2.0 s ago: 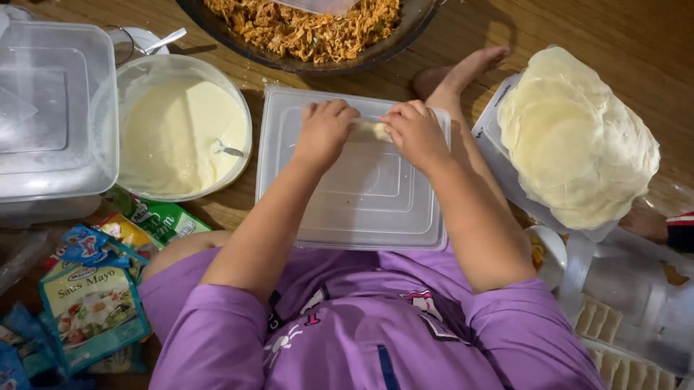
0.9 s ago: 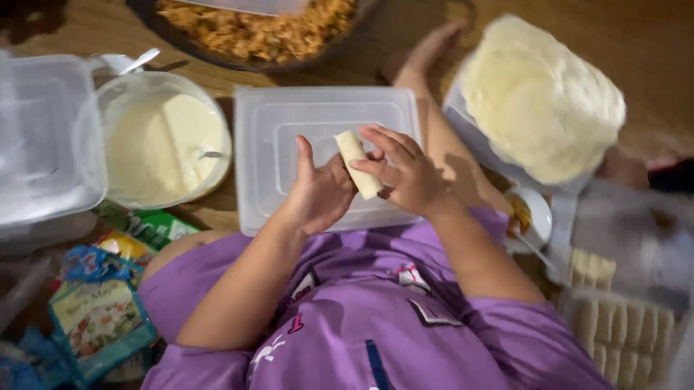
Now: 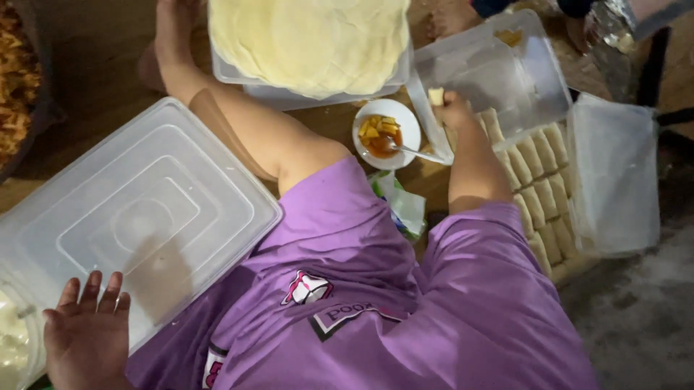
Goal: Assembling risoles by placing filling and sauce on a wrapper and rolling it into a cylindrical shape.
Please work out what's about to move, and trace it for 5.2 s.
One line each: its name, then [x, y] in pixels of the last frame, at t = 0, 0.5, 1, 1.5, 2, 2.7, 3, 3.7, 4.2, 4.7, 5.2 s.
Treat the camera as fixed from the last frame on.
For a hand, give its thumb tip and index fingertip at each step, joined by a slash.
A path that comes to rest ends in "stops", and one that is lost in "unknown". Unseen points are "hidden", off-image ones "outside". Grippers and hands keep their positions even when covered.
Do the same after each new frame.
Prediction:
thin pale risole wrapper: [309, 27] [309, 27] [330, 34] [326, 48] [249, 173] [76, 207] [120, 250] [78, 300] stops
pinch of shredded orange filling: hidden hidden hidden hidden hidden hidden hidden hidden outside outside [95, 302]
left hand: [48, 316]/[76, 286] outside outside outside [101, 334]/[26, 300] outside [69, 337]/[61, 332] outside outside outside [86, 311]/[58, 299]
right hand: [435, 111]/[441, 103] [355, 23]/outside [241, 8]/[247, 9] [247, 31]/[261, 27] [104, 245]/[94, 232] [43, 251]/[39, 246] [130, 299]/[126, 293] outside outside outside [133, 291]/[105, 283]

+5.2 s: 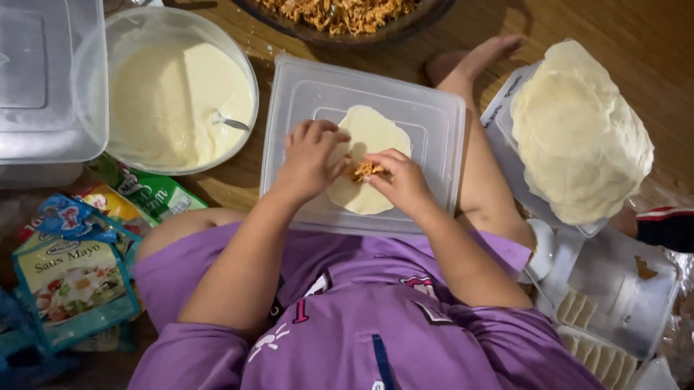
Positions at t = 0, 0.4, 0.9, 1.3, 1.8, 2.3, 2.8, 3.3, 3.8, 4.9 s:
metal sauce spoon: [230, 122] [230, 122] [230, 122] [230, 122] [230, 122] [230, 122] [230, 122] [230, 122] [196, 105] [186, 148]
left hand: [345, 164]/[347, 141] [362, 178]/[354, 171] [357, 182]/[351, 173] [341, 180]/[342, 162] [332, 173]/[333, 171] [327, 159]/[335, 155] [340, 166]/[340, 160] [334, 156]/[346, 152] [237, 151]/[232, 147] [244, 152]/[237, 145]
right hand: [367, 182]/[363, 159] [381, 178]/[380, 167] [371, 185]/[373, 171] [386, 191]/[381, 169] [400, 157]/[399, 149] [395, 45]/[379, 30] [372, 168]/[364, 163] [270, 110]/[255, 105] [202, 95]/[211, 101] [211, 144]/[212, 143]

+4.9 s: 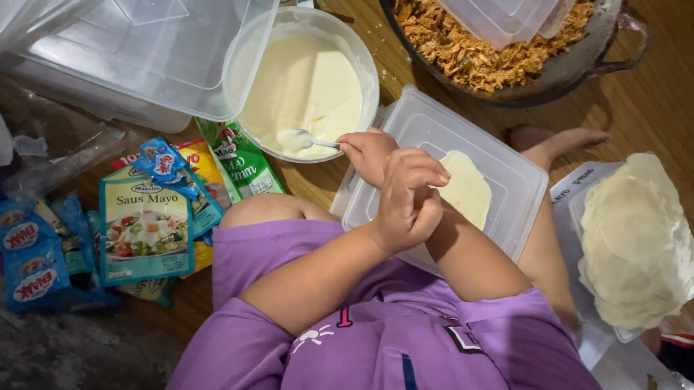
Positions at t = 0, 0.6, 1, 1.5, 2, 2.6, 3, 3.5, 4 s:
metal sauce spoon: [313, 141] [327, 136] [484, 194] [493, 228] [481, 193] [389, 156] [334, 134] stops
left hand: [435, 185]/[446, 181] [445, 187]/[453, 179] [441, 161]/[446, 145] [440, 165]/[447, 145] [440, 157]/[445, 137] [364, 114]/[347, 85] [426, 233]/[429, 223] [436, 234]/[439, 218] [443, 238]/[441, 226]
right hand: [341, 146]/[337, 145] [374, 149]/[369, 148] [518, 226]/[515, 222] [525, 261]/[526, 256] [520, 224]/[515, 222] [393, 153]/[379, 140] [479, 232]/[475, 219] [448, 251]/[460, 241] [456, 251]/[468, 241]

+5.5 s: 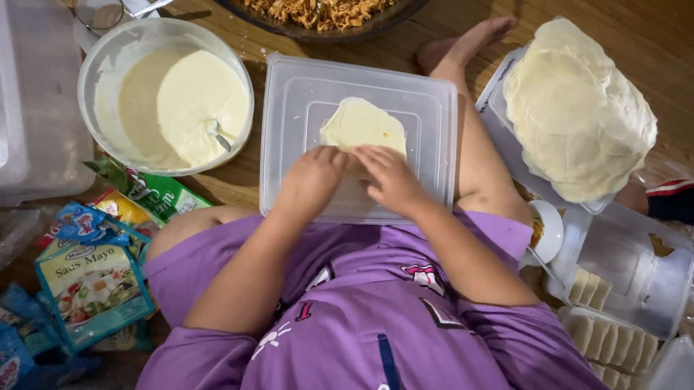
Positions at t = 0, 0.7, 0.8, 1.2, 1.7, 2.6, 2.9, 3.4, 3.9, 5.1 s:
thin pale risole wrapper: [363, 135] [363, 139] [362, 139] [361, 143] [365, 130] [364, 114] [359, 122] [368, 115] [372, 119] [600, 208]
left hand: [337, 166]/[343, 158] [371, 184]/[368, 149] [361, 187]/[354, 151] [352, 179]/[351, 160] [355, 146]/[347, 123] [352, 130]/[354, 112] [342, 142]/[345, 125] [348, 120]/[355, 107] [361, 130]/[368, 125] [389, 182]/[394, 174]
right hand: [369, 185]/[353, 151] [378, 169]/[376, 162] [375, 169]/[371, 164] [363, 176]/[364, 160] [378, 144]/[374, 138] [375, 132]/[370, 111] [377, 140]/[375, 123] [388, 140]/[379, 103] [365, 131]/[375, 106] [600, 205]/[603, 191]

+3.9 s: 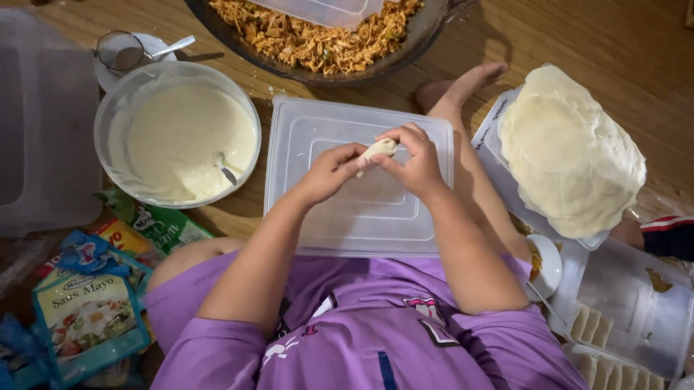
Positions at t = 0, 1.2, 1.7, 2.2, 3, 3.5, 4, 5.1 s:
thin pale risole wrapper: [375, 153] [586, 233] [603, 272] [576, 280] hidden hidden hidden hidden
thin pale risole wrapper: hidden hidden hidden hidden [547, 138] [547, 138] [548, 140] [403, 251]
left hand: [365, 162]/[371, 158] [392, 210]/[396, 202] [240, 166]/[249, 170] [274, 170]/[282, 167] [265, 170]/[265, 161] [265, 169]/[263, 160] [267, 169]/[267, 161] [384, 249]/[383, 219]
right hand: [369, 163]/[378, 141] [595, 232]/[597, 218] [603, 271]/[610, 269] [575, 286]/[579, 283] [564, 96]/[562, 91] [562, 96]/[556, 94] [557, 113]/[559, 92] [409, 244]/[422, 245]

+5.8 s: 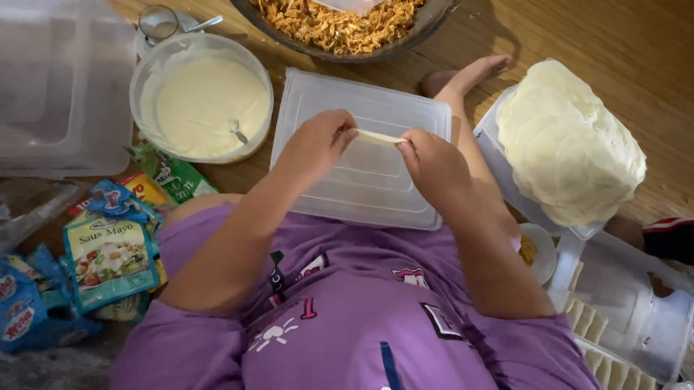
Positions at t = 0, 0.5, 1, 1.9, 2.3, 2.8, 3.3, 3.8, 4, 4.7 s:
thin pale risole wrapper: [378, 138] [361, 153] [364, 176] [368, 159] stops
pinch of shredded orange filling: hidden hidden hidden hidden hidden [375, 10] [371, 136] [370, 175] [373, 176] [363, 170]
left hand: [353, 132]/[354, 130] [330, 179]/[331, 179] [327, 131]/[331, 137] [344, 135]/[341, 118] [304, 101]/[301, 88] [299, 96]/[300, 86] [319, 114]/[320, 106] [362, 191]/[364, 151] [364, 186]/[361, 163] [351, 173]/[348, 161]
right hand: [401, 142]/[407, 146] [379, 189]/[374, 180] [394, 146]/[391, 150] [394, 109]/[392, 97] [359, 38]/[379, 23] [365, 4]/[366, 4] [371, 142]/[365, 129] [385, 176]/[383, 167] [377, 188]/[375, 167] [377, 114]/[377, 106]

